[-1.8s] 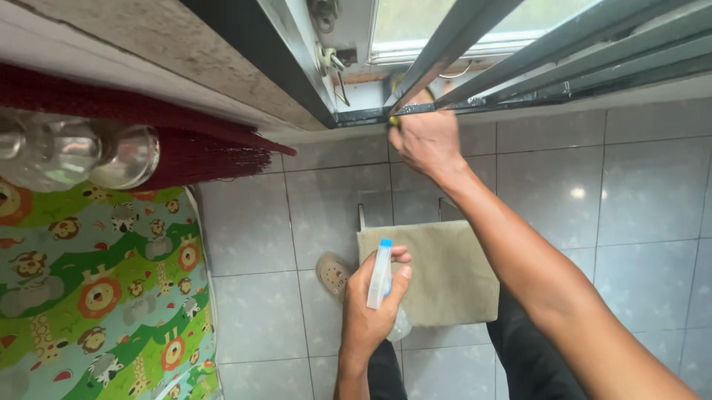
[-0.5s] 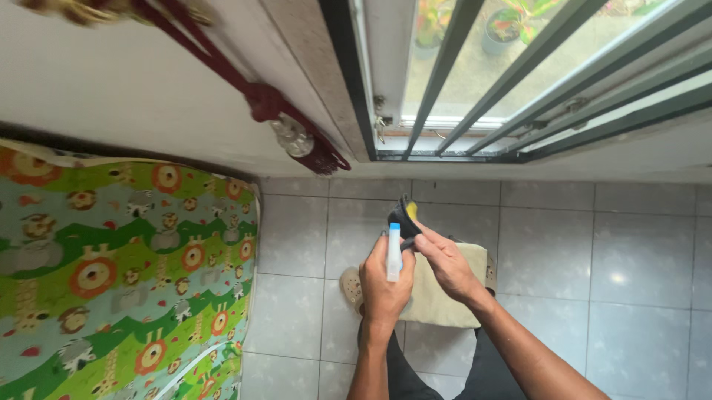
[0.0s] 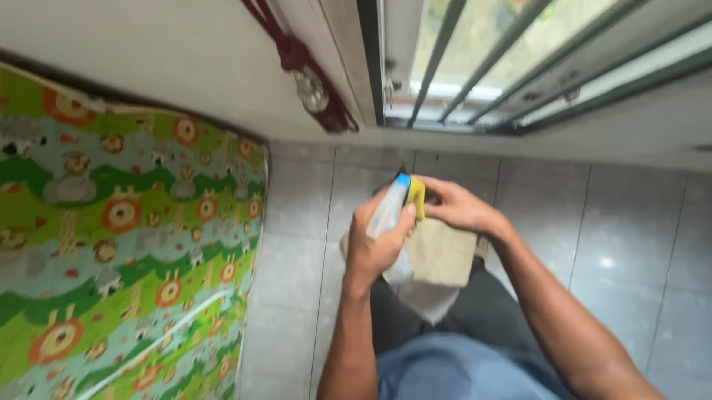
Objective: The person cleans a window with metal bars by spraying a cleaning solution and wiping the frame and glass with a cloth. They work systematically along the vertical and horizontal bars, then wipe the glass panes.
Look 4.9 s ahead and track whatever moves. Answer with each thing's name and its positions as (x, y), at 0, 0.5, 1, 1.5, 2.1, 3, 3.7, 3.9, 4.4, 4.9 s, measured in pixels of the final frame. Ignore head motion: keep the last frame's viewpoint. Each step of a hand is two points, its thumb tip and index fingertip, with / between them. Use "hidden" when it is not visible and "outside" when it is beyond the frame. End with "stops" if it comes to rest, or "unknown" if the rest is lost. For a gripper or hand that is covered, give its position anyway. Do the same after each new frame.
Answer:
clear spray bottle with blue nozzle: (388, 217) (437, 245) (397, 243) (381, 158) (380, 184) (374, 194) (403, 202) (399, 193) (409, 192) (404, 197)
gray and yellow cleaning cloth: (414, 197) (413, 204) (469, 219) (514, 237) outside outside outside (468, 48) (454, 46) (448, 47)
left hand: (412, 208)/(413, 194) (454, 244)/(454, 211) (440, 232)/(424, 232) (419, 126)/(405, 145) (416, 153)/(399, 161) (411, 166)/(397, 175) (439, 177)/(423, 185) (436, 174)/(421, 183) (443, 176)/(428, 184) (439, 181)/(424, 190)
right hand: (417, 210)/(404, 186) (421, 230)/(414, 228) (443, 214)/(434, 174) (448, 205)/(447, 169) outside (422, 5)/outside (432, 9)/outside (424, 76)/(414, 49) (411, 70)/(406, 44) (444, 57)/(419, 22)

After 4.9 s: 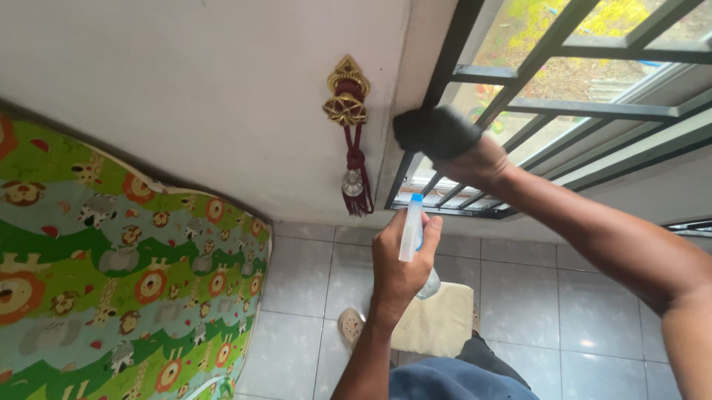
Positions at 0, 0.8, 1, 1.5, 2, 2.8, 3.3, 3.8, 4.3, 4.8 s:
clear spray bottle with blue nozzle: (413, 233) (412, 237) (409, 236) (410, 235) (421, 240) (403, 251) stops
gray and yellow cleaning cloth: (436, 132) (437, 150) (459, 119) (455, 129) (463, 108) (438, 145) (443, 124) (452, 131) (461, 116) (452, 125)
left hand: (438, 221)/(427, 228) (435, 223)/(424, 230) (431, 224)/(422, 232) (433, 221)/(423, 228) (444, 227)/(434, 234) (426, 235)/(416, 243) (430, 239)/(421, 247) stops
right hand: (434, 138)/(417, 116) (438, 158)/(423, 141) (446, 136)/(428, 112) (448, 154)/(432, 133) (437, 130)/(432, 114) (439, 158)/(419, 138) (437, 147)/(424, 134) (440, 149)/(425, 133) (444, 140)/(441, 132) (441, 152)/(431, 140)

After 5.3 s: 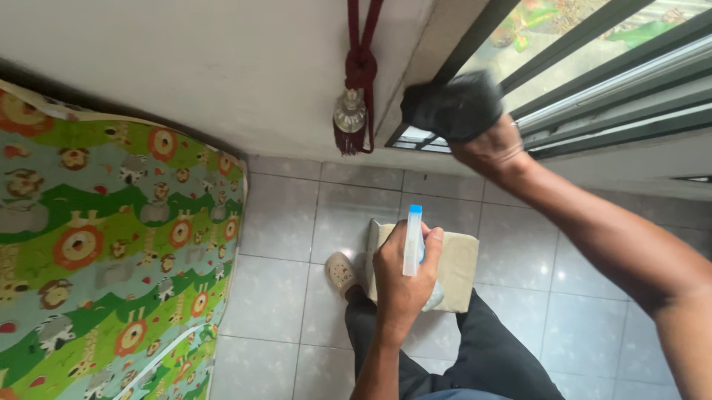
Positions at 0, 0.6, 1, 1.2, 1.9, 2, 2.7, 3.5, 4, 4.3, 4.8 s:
clear spray bottle with blue nozzle: (414, 246) (411, 241) (407, 244) (411, 238) (407, 241) (406, 243) (402, 237) (393, 242) stops
gray and yellow cleaning cloth: (452, 107) (432, 124) (464, 103) (421, 128) (412, 149) (416, 150) (436, 131) (409, 151) (406, 156) (412, 152) (406, 159)
left hand: (439, 229)/(430, 236) (435, 226)/(424, 232) (429, 227)/(420, 232) (432, 228)/(422, 232) (426, 230)/(418, 236) (424, 229)/(417, 235) (420, 226)/(412, 231) (410, 232)/(404, 238) stops
right hand: (451, 129)/(437, 111) (438, 138)/(430, 122) (453, 126)/(443, 112) (430, 146)/(421, 130) (418, 166)/(411, 154) (422, 163)/(416, 150) (433, 149)/(425, 140) (417, 169)/(410, 156) (412, 164)/(403, 149) (407, 168)/(397, 154) (406, 171)/(397, 157)

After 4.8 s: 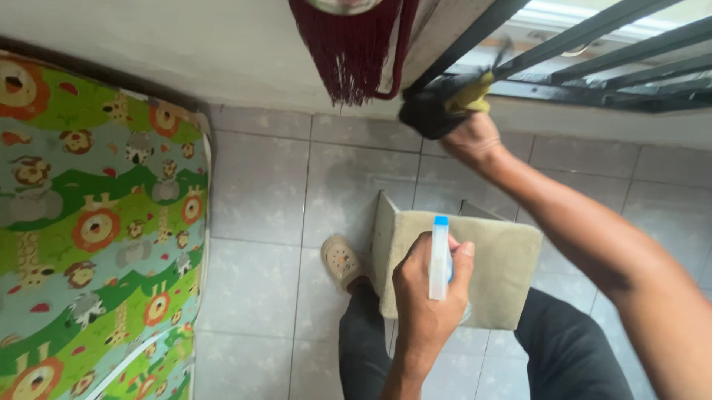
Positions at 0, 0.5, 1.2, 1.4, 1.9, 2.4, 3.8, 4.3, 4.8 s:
clear spray bottle with blue nozzle: (441, 262) (442, 257) (481, 312) (487, 330) (565, 377) (601, 391) hidden hidden outside
gray and yellow cleaning cloth: (445, 103) (460, 120) (522, 272) (524, 292) (513, 292) (570, 308) outside outside outside
left hand: (466, 244)/(454, 251) (473, 239)/(461, 248) (516, 311)/(501, 302) (526, 333)/(512, 298) (595, 382)/(582, 365) (626, 399)/(615, 370) unknown
right hand: (442, 122)/(432, 100) (464, 146)/(457, 116) (500, 299)/(504, 272) (493, 322)/(513, 287) (507, 299)/(482, 275) (555, 291)/(535, 263) outside outside outside

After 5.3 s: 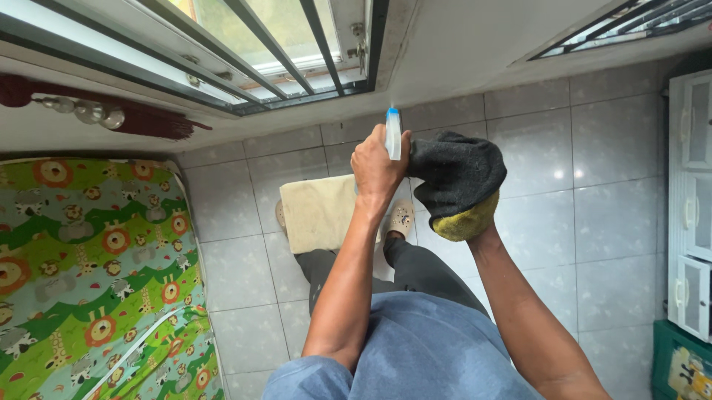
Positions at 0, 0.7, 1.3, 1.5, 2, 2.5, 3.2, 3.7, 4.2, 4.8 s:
clear spray bottle with blue nozzle: (393, 137) (389, 138) (389, 147) (390, 146) (405, 144) (357, 163) (319, 164) (310, 164) (302, 169) (300, 198)
gray and yellow cleaning cloth: (457, 182) (459, 184) (459, 187) (460, 183) (488, 126) outside outside outside (400, 36) (396, 30)
left hand: (409, 131)/(389, 140) (403, 137)/(386, 141) (400, 149)/(386, 152) (406, 149)/(387, 151) (431, 137)/(404, 144) (388, 147)/(368, 157) (354, 146)/(334, 154) (342, 154)/(327, 161) (335, 156)/(319, 163) (329, 184)/(318, 189)
right hand: (429, 188)/(443, 149) (425, 193)/(438, 156) (429, 195)/(446, 158) (443, 183)/(456, 150) (470, 129)/(490, 95) (404, 4)/outside (379, 2)/outside (340, 5)/outside (355, 42)/(396, 17) (334, 47)/(348, 25)

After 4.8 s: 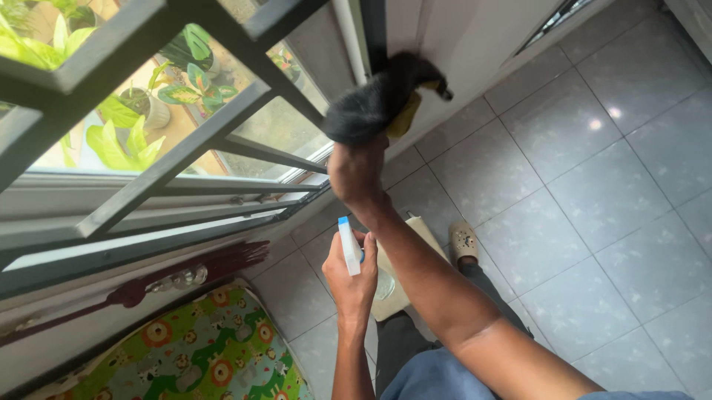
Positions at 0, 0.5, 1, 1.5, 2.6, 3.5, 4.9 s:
clear spray bottle with blue nozzle: (352, 251) (361, 255) (364, 254) (368, 259) (372, 259) (379, 266) (359, 231)
gray and yellow cleaning cloth: (382, 100) (378, 126) (384, 137) (394, 145) (383, 152) (387, 165) (379, 139)
left hand: (370, 233)/(363, 239) (379, 238)/(369, 240) (383, 241)/(374, 246) (387, 246)/(377, 250) (390, 249)/(381, 250) (395, 253)/(386, 257) (371, 215)/(365, 215)
right hand: (341, 131)/(346, 110) (346, 152)/(349, 134) (370, 148)/(363, 140) (387, 145)/(373, 139) (369, 172)/(367, 159) (361, 204)/(369, 190) (360, 165)/(366, 145)

